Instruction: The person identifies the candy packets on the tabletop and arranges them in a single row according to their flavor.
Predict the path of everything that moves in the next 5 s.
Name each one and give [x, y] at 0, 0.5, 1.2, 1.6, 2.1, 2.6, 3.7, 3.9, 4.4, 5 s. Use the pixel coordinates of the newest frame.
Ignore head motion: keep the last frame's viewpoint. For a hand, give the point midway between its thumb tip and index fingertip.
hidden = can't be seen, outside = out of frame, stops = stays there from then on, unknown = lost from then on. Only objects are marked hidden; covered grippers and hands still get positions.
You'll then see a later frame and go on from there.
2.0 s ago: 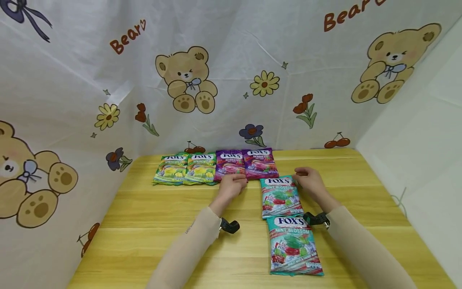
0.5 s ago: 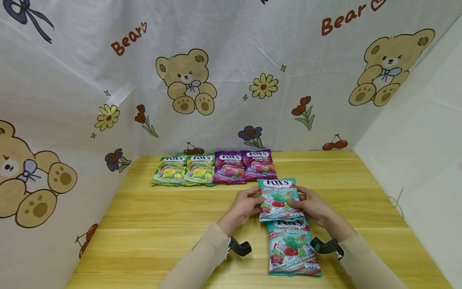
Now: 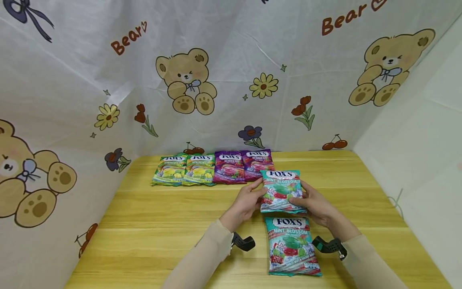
teal Fox's Mint Blossom candy packet: [282, 192] [288, 181] [294, 166] [291, 163] stops
left hand: [268, 182] [274, 174] [281, 175] [280, 175] [279, 176] [280, 177] [274, 185] [274, 188] [270, 197] [262, 213]
right hand: [295, 188] [300, 180] [308, 165] [306, 160] [304, 161] [303, 163] [313, 169] [314, 173] [315, 188] [316, 213]

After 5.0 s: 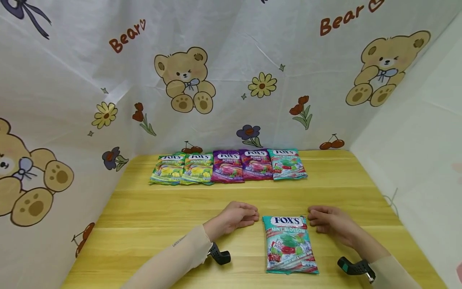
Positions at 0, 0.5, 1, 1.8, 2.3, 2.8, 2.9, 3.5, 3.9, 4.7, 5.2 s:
teal Fox's Mint Blossom candy packet: [289, 244] [289, 244] [290, 244] [288, 238] [288, 233] [291, 219] [293, 216] [305, 196] [310, 188] [320, 168] [319, 163]
left hand: [260, 212] [264, 227] [272, 234] [274, 227] [274, 223] [278, 211] [280, 208] [295, 191] [300, 188] [307, 180] [308, 176]
right hand: [314, 211] [312, 224] [309, 226] [298, 230] [296, 227] [302, 219] [303, 218] [317, 198] [320, 190] [331, 169] [331, 162]

